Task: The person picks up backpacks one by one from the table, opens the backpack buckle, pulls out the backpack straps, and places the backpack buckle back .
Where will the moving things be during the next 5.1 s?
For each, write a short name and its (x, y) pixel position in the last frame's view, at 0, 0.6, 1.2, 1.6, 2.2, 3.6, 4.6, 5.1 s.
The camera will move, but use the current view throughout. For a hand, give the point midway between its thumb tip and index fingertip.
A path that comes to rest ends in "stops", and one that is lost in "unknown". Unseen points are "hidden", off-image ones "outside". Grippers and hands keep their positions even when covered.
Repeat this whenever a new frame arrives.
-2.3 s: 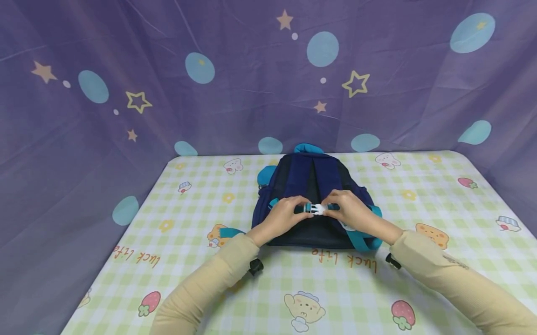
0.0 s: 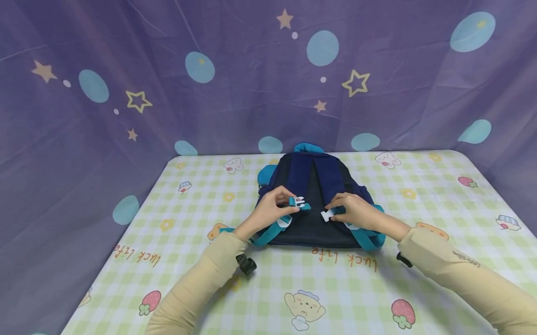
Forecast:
right hand: (322, 215) (319, 209) (310, 204) (306, 204) stops

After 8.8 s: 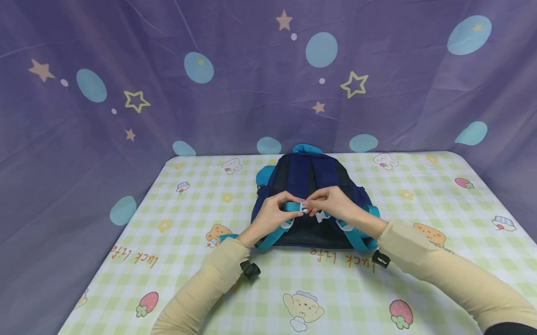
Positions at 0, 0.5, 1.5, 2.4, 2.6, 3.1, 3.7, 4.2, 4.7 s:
right hand: (298, 204) (301, 205) (301, 206) (301, 208) (301, 206) (304, 206) stops

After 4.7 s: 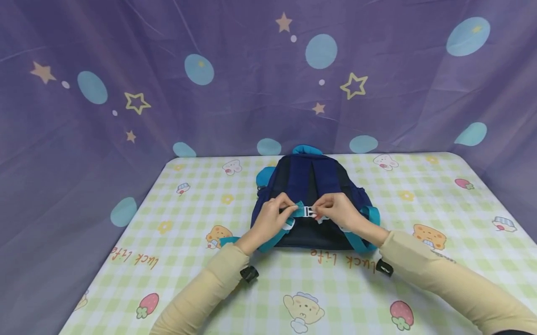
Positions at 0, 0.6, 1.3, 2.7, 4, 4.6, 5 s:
backpack's teal chest strap with white buckle: (307, 211) (309, 212) (310, 213) (311, 215) (311, 222) stops
left hand: (290, 209) (295, 219) (296, 231) (300, 211) (294, 210) (298, 211) (298, 221)
right hand: (307, 209) (310, 209) (312, 211) (313, 213) (313, 220) stops

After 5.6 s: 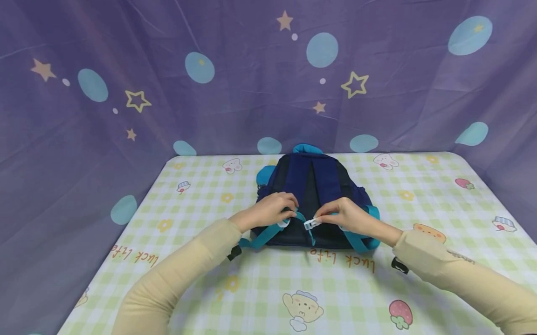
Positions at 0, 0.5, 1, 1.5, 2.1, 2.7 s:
left hand: (290, 217) (282, 209) (283, 207) (284, 206) (286, 209) (288, 211)
right hand: (310, 220) (311, 222) (312, 222) (314, 224) (314, 226) (318, 228)

